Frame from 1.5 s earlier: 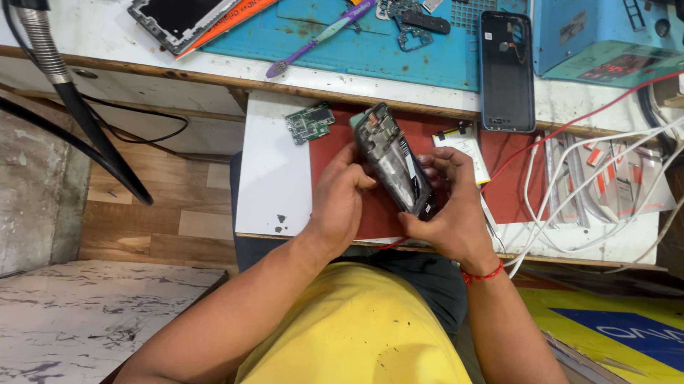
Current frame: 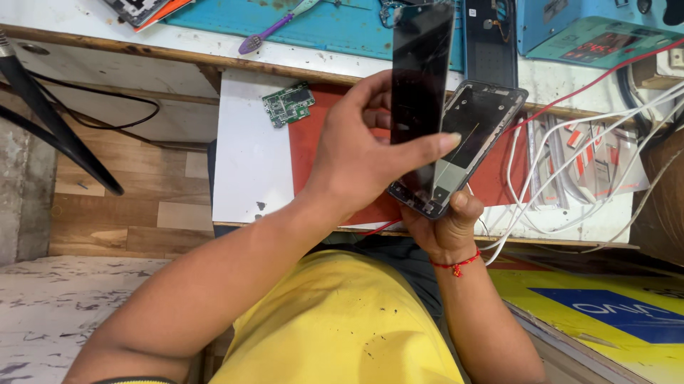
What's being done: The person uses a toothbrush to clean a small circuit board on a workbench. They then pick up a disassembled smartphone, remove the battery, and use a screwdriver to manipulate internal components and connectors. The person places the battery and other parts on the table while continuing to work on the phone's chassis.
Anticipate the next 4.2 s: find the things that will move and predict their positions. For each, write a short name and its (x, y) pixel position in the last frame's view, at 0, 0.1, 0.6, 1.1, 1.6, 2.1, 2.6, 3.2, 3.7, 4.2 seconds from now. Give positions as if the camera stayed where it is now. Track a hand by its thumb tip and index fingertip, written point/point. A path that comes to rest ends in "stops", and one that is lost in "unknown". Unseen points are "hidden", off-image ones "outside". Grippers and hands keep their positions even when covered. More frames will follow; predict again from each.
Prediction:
disassembled smartphone chassis with screen: (454, 149) (454, 146) (346, 164) (330, 156) (374, 157) (369, 169) stops
yellow and black screwdriver: hidden hidden hidden (427, 194) (513, 184) (471, 165) (464, 162) (438, 146) (448, 149) (457, 144)
left hand: (444, 146)/(412, 83) (453, 136)/(418, 80) (369, 187)/(358, 127) (303, 134)/(314, 125) (315, 181)/(298, 156) (407, 208)/(414, 167) (399, 207)/(405, 171) stops
right hand: (454, 195)/(427, 143) (458, 189)/(426, 140) (362, 231)/(376, 160) (434, 217)/(442, 196) (530, 216)/(533, 202) (472, 166)/(486, 161) (461, 165)/(473, 161) (458, 158)/(457, 150) (453, 156)/(470, 141) (491, 127)/(491, 114)

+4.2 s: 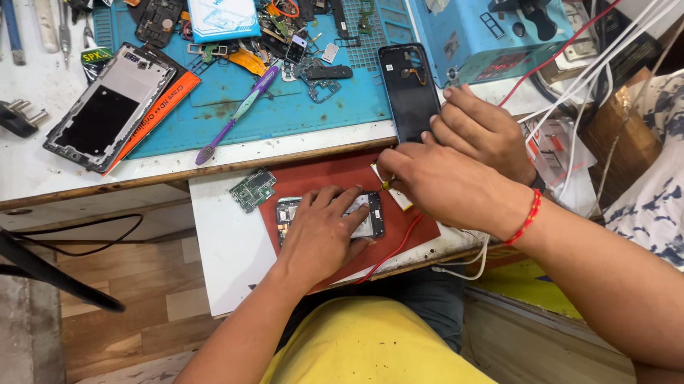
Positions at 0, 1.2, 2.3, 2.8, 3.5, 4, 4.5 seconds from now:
yellow and black screwdriver: (388, 185) (450, 197) (422, 196) (417, 175) (375, 170) (404, 186) (407, 203)
dark blue phone back cover: (409, 94) (409, 94) (409, 94) (406, 103) (368, 91) (369, 81) (369, 81)
left hand: (367, 244)/(364, 208) (380, 192)/(372, 190) (332, 209)/(329, 206) (328, 222)/(323, 220) (373, 153)/(370, 148) (414, 114)/(414, 105) (413, 105)/(412, 98)
right hand: (409, 162)/(404, 153) (458, 203)/(468, 193) (446, 160)/(427, 169) (435, 142)/(429, 153) (393, 136)/(384, 147) (418, 157)/(414, 160) (419, 176)/(417, 177)

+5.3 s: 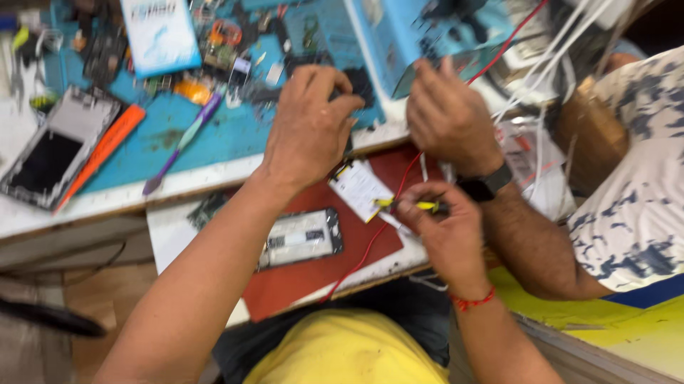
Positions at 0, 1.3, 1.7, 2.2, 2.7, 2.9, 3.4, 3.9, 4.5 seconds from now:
disassembled smartphone chassis with screen: (293, 238) (279, 241) (281, 239) (284, 238) (283, 235) (284, 234) (284, 238) stops
yellow and black screwdriver: (406, 205) (339, 224) (348, 210) (343, 216) (338, 222) (338, 221) (336, 219) (336, 218) (384, 205)
left hand: (348, 124)/(354, 109) (318, 264)/(327, 244) (318, 262)/(327, 242) (320, 260)/(330, 240) (320, 257)/(330, 239) (320, 258)/(329, 239) (323, 263)/(331, 241) (337, 242)/(331, 221) (342, 227)/(337, 220)
right hand: (405, 204)/(412, 195) (357, 219)/(357, 210) (351, 220)/(362, 211) (347, 216)/(364, 202) (354, 222)/(351, 215) (354, 225)/(355, 207) (345, 217)/(337, 193) (343, 216)/(344, 200) (389, 214)/(390, 198)

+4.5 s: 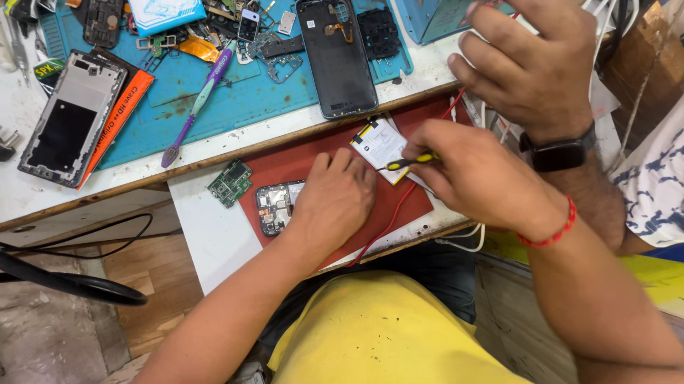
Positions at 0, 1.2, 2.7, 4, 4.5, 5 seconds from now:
disassembled smartphone chassis with screen: (299, 205) (293, 199) (326, 205) (311, 203) stops
yellow and black screwdriver: (408, 162) (433, 180) (433, 185) (392, 202) (378, 194) (374, 193)
left hand: (362, 189)/(357, 183) (364, 184)/(357, 177) (380, 73)/(373, 68) (354, 221)/(358, 209) stops
right hand: (413, 172)/(415, 154) (439, 189)/(456, 184) (436, 191)/(454, 190) (395, 205)/(407, 199) (380, 201)/(395, 194) (389, 204)/(390, 190)

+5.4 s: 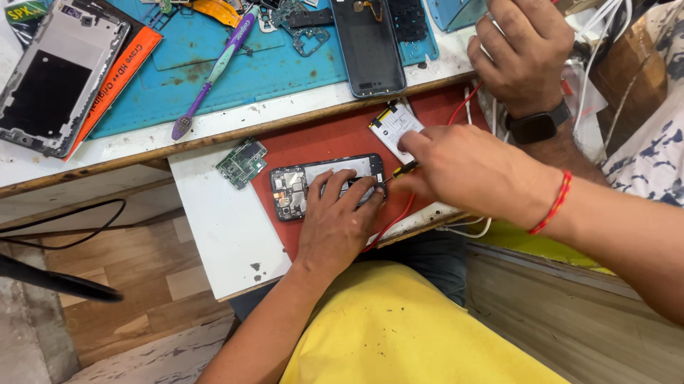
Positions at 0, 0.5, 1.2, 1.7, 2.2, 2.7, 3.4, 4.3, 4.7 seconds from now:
disassembled smartphone chassis with screen: (327, 187) (328, 186) (331, 183) (338, 187) (360, 183) (360, 183) (338, 181) stops
yellow and black screwdriver: (404, 169) (397, 173) (403, 169) (436, 166) (475, 177) (476, 177) (427, 172) (396, 163) hidden
left hand: (366, 208)/(378, 192) (372, 207)/(378, 192) (384, 201)/(383, 184) (386, 187)/(384, 182) (414, 100)/(407, 91) (422, 51)/(437, 35) (385, 203)/(384, 187) (381, 205)/(383, 189) (378, 204)/(381, 188)
right hand: (410, 181)/(412, 164) (408, 176)/(404, 152) (414, 178)/(411, 161) (440, 174)/(443, 155) (482, 184)/(499, 177) (486, 182)/(502, 176) (426, 175)/(442, 169) (424, 165)/(417, 158) (407, 166)/(416, 150)

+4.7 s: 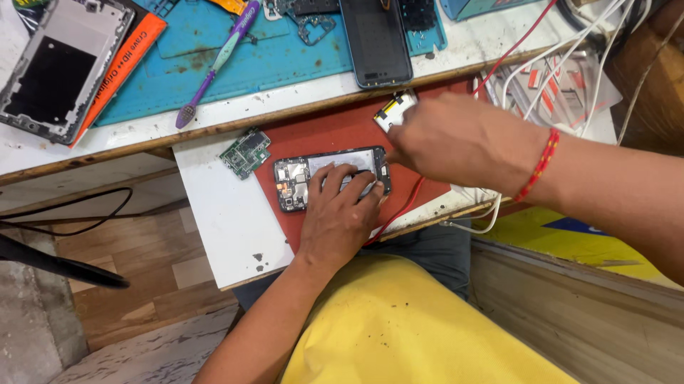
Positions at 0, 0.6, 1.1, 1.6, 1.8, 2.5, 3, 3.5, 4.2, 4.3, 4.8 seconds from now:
disassembled smartphone chassis with screen: (331, 179) (331, 177) (331, 178) (330, 180) (335, 180) (340, 192) (340, 192) (337, 180) (318, 188) (333, 184) (333, 184)
yellow and black screwdriver: hidden hidden hidden hidden (391, 158) (391, 166) (391, 171) (394, 143) (475, 163) (494, 167) (505, 173)
left hand: (374, 203)/(378, 187) (374, 203)/(379, 186) (373, 203)/(377, 187) (374, 201)/(376, 185) (380, 190)/(377, 155) (398, 169)/(393, 145) (400, 170)/(394, 145) (382, 180)/(376, 166) (391, 163)/(385, 159) (405, 134)/(398, 131) (425, 41)/(426, 37)
right hand: (404, 166)/(414, 150) (407, 167)/(400, 162) (413, 165)/(399, 162) (410, 168)/(401, 161) (383, 196)/(365, 113) (367, 217)/(366, 96) (373, 221)/(367, 97) (399, 158)/(398, 149) (480, 171)/(488, 156) (498, 173)/(510, 158) (511, 181)/(519, 168)

